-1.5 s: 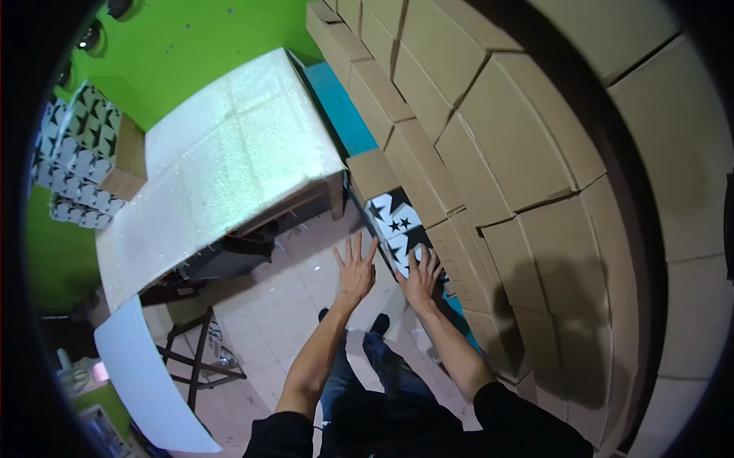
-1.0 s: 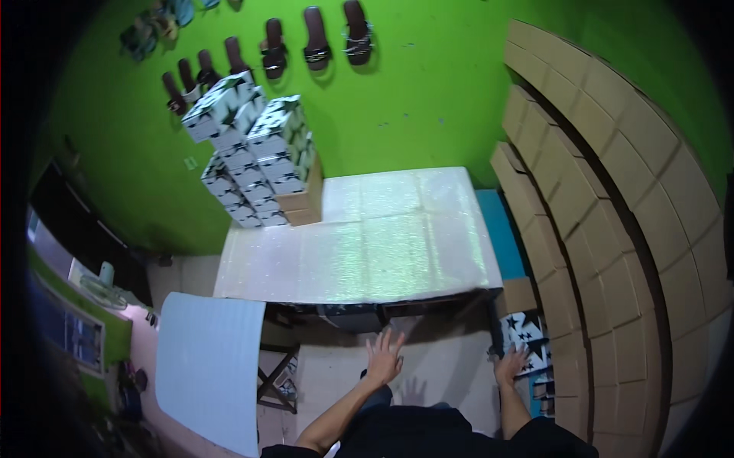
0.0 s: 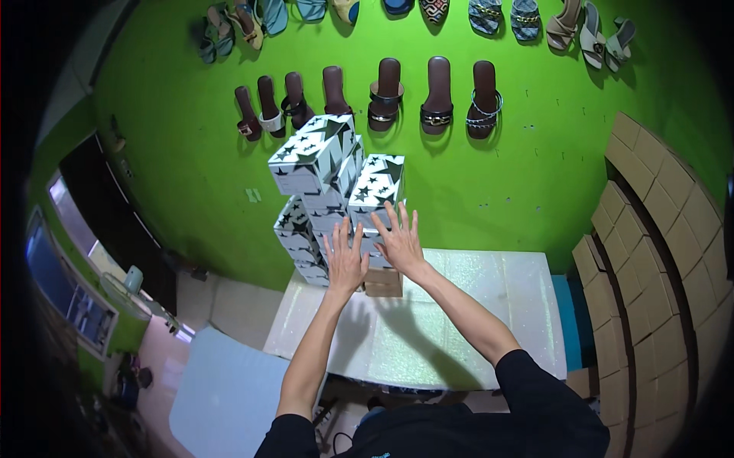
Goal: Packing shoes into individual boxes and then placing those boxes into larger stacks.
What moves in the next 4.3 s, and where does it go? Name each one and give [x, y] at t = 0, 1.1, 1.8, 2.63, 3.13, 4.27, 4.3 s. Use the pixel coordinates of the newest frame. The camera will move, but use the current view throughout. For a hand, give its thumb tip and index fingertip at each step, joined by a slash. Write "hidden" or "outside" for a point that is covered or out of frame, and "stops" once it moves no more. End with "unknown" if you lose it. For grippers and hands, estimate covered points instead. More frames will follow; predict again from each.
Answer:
white shoe box with black stars: [377, 188] [420, 194] [510, 300] [512, 358] [505, 364] [504, 370] [504, 371]
left hand: [365, 255]/[358, 224] [424, 242]/[426, 197] [478, 317]/[489, 282] [504, 371]/[505, 360] [500, 326]/[504, 311] [476, 386]/[463, 378] [477, 387]/[462, 378]
right hand: [377, 243]/[374, 213] [440, 228]/[433, 195] [535, 332]/[548, 282] [512, 385]/[523, 360] [519, 365]/[529, 347] [531, 385]/[544, 375] [529, 386]/[544, 375]

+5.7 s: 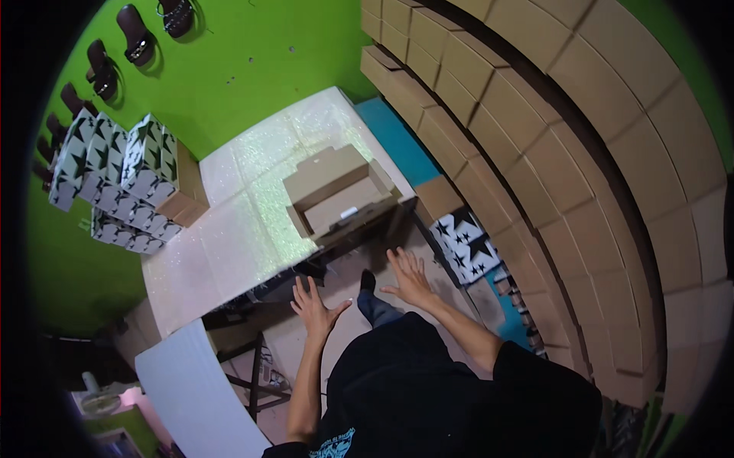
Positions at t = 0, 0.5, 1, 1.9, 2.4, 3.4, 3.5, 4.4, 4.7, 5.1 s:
pair of silver glitter shoes: hidden hidden [500, 279] [505, 281] [489, 286] [448, 349] [436, 352] [363, 244] [347, 194] [335, 194]
left hand: [349, 302]/[308, 275] [415, 363]/[392, 329] [480, 335]/[474, 312] [501, 293]/[501, 270] [488, 313]/[481, 289] [431, 381]/[432, 352] [421, 386]/[419, 357] [357, 269]/[351, 229] [346, 218]/[333, 178] [339, 218]/[321, 187]
right hand: [383, 289]/[391, 249] [440, 346]/[447, 316] [494, 329]/[497, 308] [500, 321]/[505, 297] [495, 325]/[500, 303] [465, 341]/[455, 324] [456, 341]/[448, 328] [385, 247]/[378, 223] [366, 196]/[359, 177] [346, 195]/[342, 179]

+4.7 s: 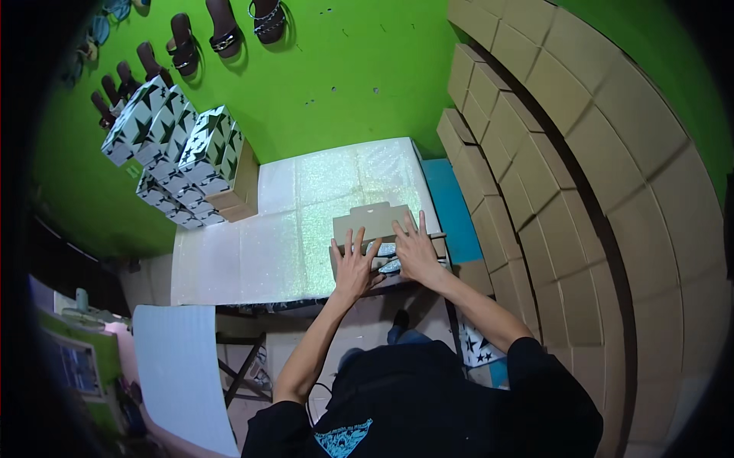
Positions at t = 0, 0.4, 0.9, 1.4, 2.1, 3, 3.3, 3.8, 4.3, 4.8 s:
white shoe box with black stars: [382, 238] [382, 238] [382, 238] [382, 238] [382, 238] [378, 250] [379, 250] [382, 251] [377, 250] [380, 259]
left hand: [381, 276]/[380, 237] [374, 271]/[367, 237] [370, 278]/[366, 250] [369, 269]/[367, 256] [361, 260]/[365, 247] [353, 263]/[338, 245] [355, 256]/[336, 240] [356, 256]/[338, 241] [346, 259]/[332, 246] [381, 299]/[373, 279]
right hand: [405, 263]/[405, 243] [388, 252]/[389, 235] [390, 262]/[388, 248] [393, 270]/[394, 256] [401, 266]/[402, 255] [406, 250]/[419, 231] [405, 251]/[417, 230] [372, 200]/[380, 205] [380, 224]/[384, 213] [386, 247]/[391, 236]

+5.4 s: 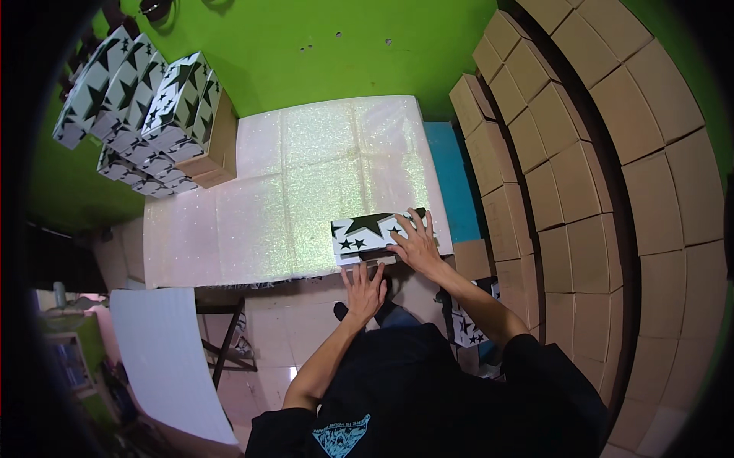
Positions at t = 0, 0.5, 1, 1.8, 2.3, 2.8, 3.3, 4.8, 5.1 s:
white shoe box with black stars: [380, 237] [380, 237] [380, 239] [380, 236] [380, 233] [377, 235] [374, 317] [474, 362] [474, 361]
left hand: [384, 283]/[382, 264] [382, 286]/[382, 265] [381, 286]/[384, 263] [368, 266]/[361, 239] [368, 267]/[359, 237] [354, 269]/[353, 220] [342, 336]/[345, 295] [449, 379]/[461, 354] [439, 368]/[445, 353]
right hand: [391, 248]/[394, 235] [390, 260]/[391, 243] [390, 262]/[389, 244] [394, 264]/[400, 235] [386, 262]/[395, 228] [389, 260]/[392, 227] [382, 335]/[386, 307] [448, 379]/[461, 362] [443, 372]/[456, 360]

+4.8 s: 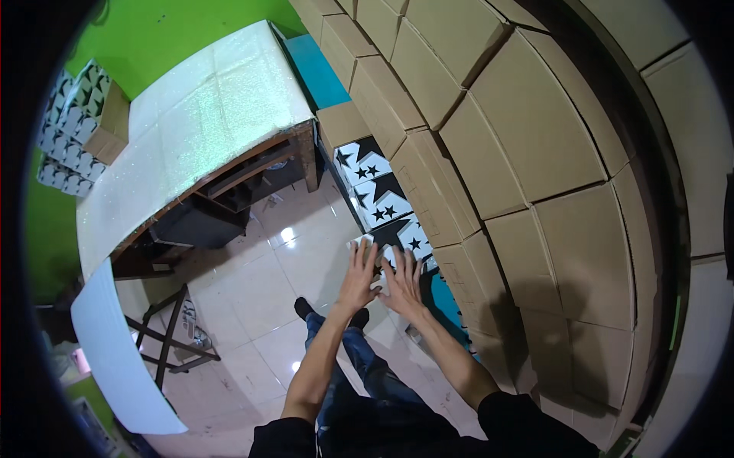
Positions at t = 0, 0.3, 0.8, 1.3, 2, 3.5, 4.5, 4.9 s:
white shoe box with black stars: [392, 246] [391, 244] [399, 239] [400, 236] [405, 231] stops
white shoe box with black stars: [83, 100] [83, 100] [83, 100] [83, 100] [83, 100] [84, 83] [109, 108] [152, 127]
left hand: [382, 288]/[377, 244] [362, 277]/[357, 250] [383, 268]/[378, 243] [378, 268]/[377, 238] [185, 264]/[161, 236] [81, 114]/[69, 91] [106, 139]/[97, 105] [146, 159]/[138, 120]
right hand: [380, 289]/[385, 259] [368, 281]/[377, 257] [388, 269]/[397, 249] [388, 267]/[396, 245] [198, 230]/[192, 196] unknown

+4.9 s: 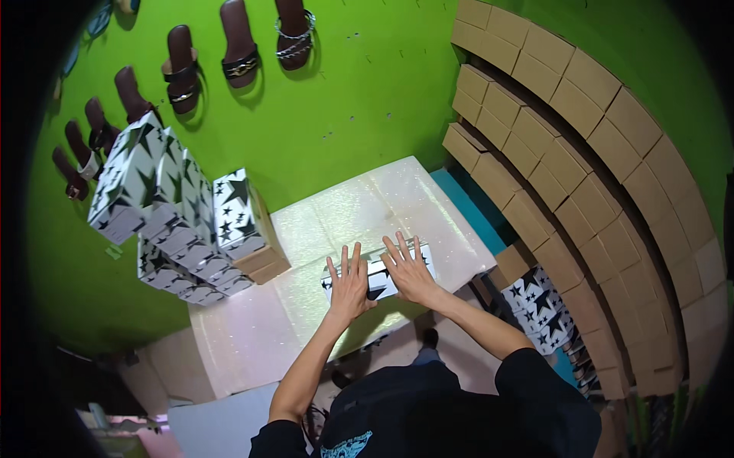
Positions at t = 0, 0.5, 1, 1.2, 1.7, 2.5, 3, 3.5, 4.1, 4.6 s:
white shoe box with black stars: [377, 273] [427, 260] [433, 266] [430, 265] [430, 266] [430, 270] [434, 263] stops
left hand: [376, 303]/[363, 265] [430, 273]/[421, 263] [396, 241]/[391, 219] [399, 250]/[388, 228] [398, 300]/[382, 284] [423, 310]/[394, 305] [426, 303]/[394, 290] [459, 356]/[434, 334] [502, 396]/[492, 371] [550, 365]/[552, 354]
right hand: [399, 292]/[386, 254] [446, 268]/[436, 251] [449, 271]/[450, 249] [438, 263]/[435, 242] [465, 254]/[463, 235] [464, 280]/[466, 253] [466, 274]/[471, 246] [484, 335]/[490, 308] [527, 386]/[535, 365] [559, 372]/[565, 358]

